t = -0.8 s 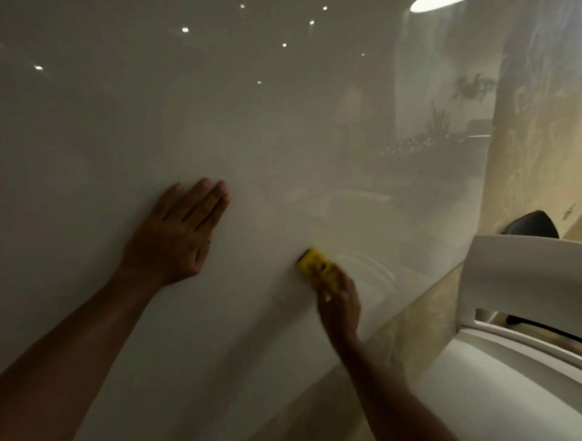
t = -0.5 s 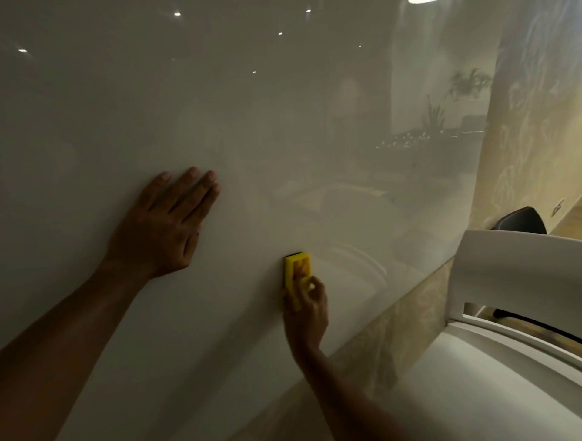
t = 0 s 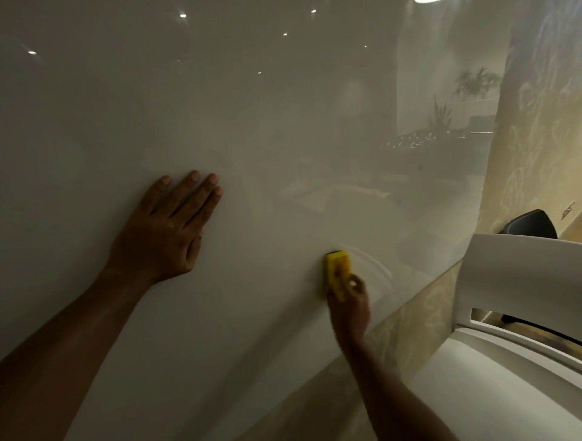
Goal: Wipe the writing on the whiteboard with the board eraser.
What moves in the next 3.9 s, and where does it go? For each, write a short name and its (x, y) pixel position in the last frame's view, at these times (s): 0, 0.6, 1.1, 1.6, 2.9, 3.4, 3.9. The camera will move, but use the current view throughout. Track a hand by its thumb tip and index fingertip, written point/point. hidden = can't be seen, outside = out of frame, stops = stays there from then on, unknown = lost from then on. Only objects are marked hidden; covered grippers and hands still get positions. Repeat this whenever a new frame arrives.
yellow board eraser: (338, 275) (254, 324) (266, 313) (252, 309) (74, 410) (153, 409) outside
left hand: (194, 223)/(213, 181) (194, 224)/(212, 180) (195, 225)/(212, 180) (194, 225)/(212, 181) (27, 290)/(26, 237) outside outside
right hand: (331, 287)/(338, 267) (261, 335)/(243, 322) (279, 326)/(259, 306) (280, 306)/(274, 283) (74, 428)/(45, 428) (146, 428)/(129, 428) outside

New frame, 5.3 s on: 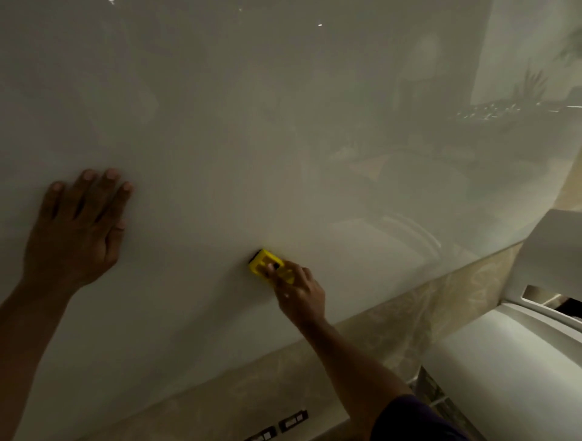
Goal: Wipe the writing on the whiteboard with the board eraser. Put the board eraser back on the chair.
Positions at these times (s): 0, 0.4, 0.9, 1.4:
yellow board eraser: (273, 268) (347, 224) (354, 210) (488, 305)
left hand: (115, 220)/(117, 183) (125, 220)/(118, 180) (294, 233)/(305, 188) (451, 305)/(471, 277)
right hand: (277, 278)/(269, 262) (335, 234)/(349, 224) (348, 236)/(372, 204) (472, 326)/(496, 288)

